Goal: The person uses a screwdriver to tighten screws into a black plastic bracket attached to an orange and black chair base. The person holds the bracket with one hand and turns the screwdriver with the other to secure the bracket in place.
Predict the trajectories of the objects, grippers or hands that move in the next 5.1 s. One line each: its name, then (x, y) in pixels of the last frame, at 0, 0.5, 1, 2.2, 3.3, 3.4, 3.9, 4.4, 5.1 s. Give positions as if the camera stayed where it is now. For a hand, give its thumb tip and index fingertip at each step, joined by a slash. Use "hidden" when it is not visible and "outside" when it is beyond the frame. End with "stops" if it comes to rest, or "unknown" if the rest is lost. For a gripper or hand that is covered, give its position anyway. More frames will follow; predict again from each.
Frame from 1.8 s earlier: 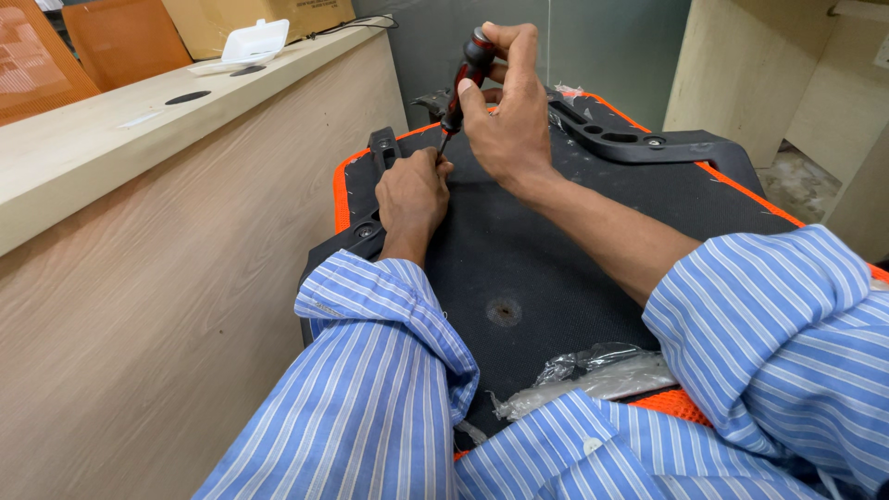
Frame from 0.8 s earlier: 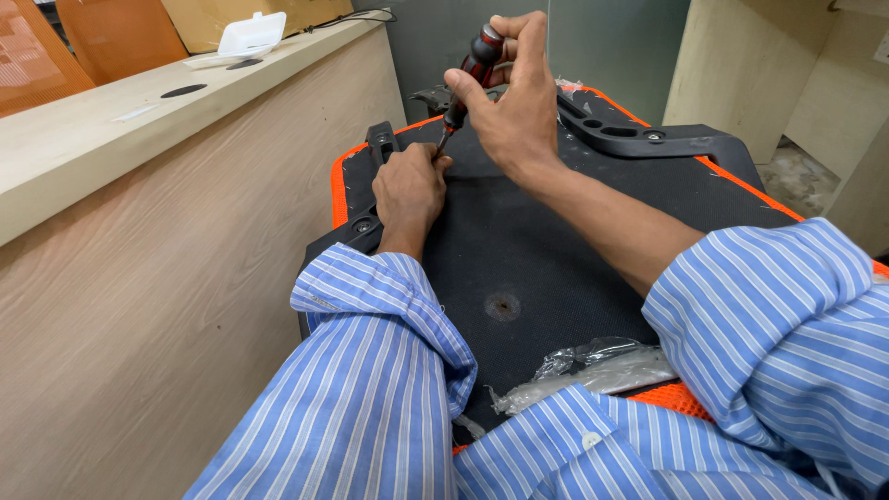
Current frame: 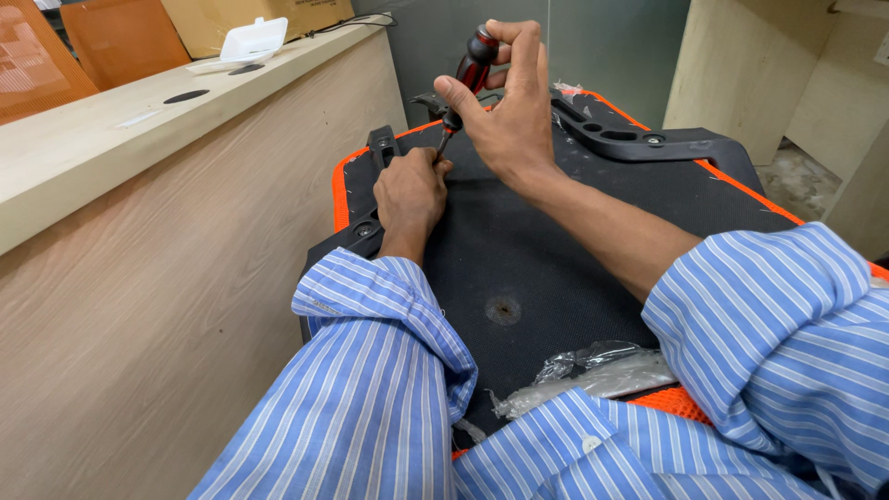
right hand: (445, 87)/(494, 32) (456, 76)/(501, 31) (452, 74)/(479, 14) (443, 93)/(478, 25) (443, 103)/(475, 31) (442, 101)/(475, 31) (432, 95)/(452, 25) (428, 92)/(463, 27) (435, 88)/(464, 22)

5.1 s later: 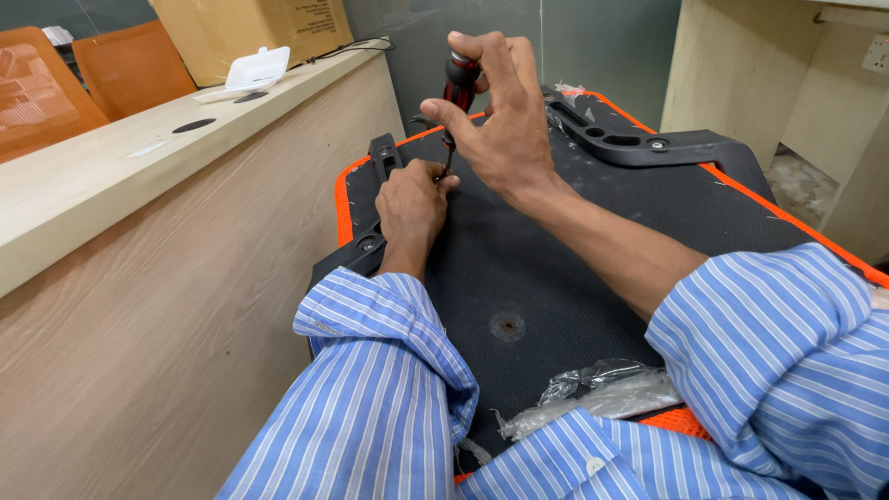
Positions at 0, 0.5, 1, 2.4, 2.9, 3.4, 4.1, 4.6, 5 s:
right hand: (430, 108)/(456, 44) (449, 87)/(451, 31) (441, 94)/(461, 40) (452, 90)/(461, 40) (438, 106)/(468, 53) (450, 96)/(465, 46) (459, 93)/(478, 35) (439, 107)/(475, 47) (457, 90)/(475, 36)

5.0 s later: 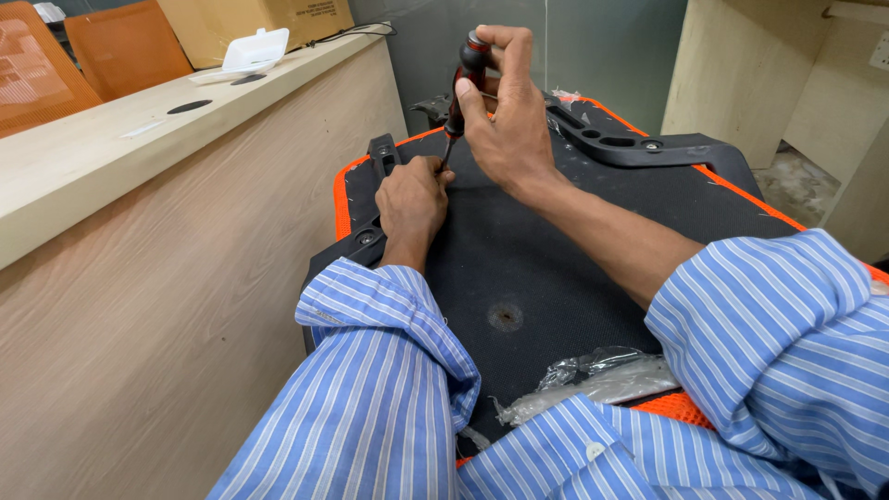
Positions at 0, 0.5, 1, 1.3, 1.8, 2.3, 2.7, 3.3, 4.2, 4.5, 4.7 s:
red and black screwdriver: (463, 94) (461, 95) (463, 96) (462, 96) (467, 101) (476, 99) (485, 99) (499, 99) (489, 93) stops
black and orange chair seat with armrests: (538, 262) (538, 262) (538, 262) (538, 262) (541, 261) (551, 262) (557, 263) stops
left hand: (449, 172)/(442, 178) (451, 174)/(443, 178) (451, 174)/(442, 178) (451, 174)/(442, 179) (454, 173)/(445, 177) (464, 168)/(457, 175) (470, 167)/(462, 170) (478, 167)/(471, 165) stops
right hand: (462, 80)/(482, 26) (443, 96)/(485, 34) (462, 90)/(483, 30) (457, 89)/(483, 29) (438, 95)/(483, 39) (453, 89)/(492, 36) (462, 89)/(503, 38) (469, 98)/(524, 40) (479, 94)/(499, 27) (478, 90)/(501, 20) (470, 95)/(506, 26)

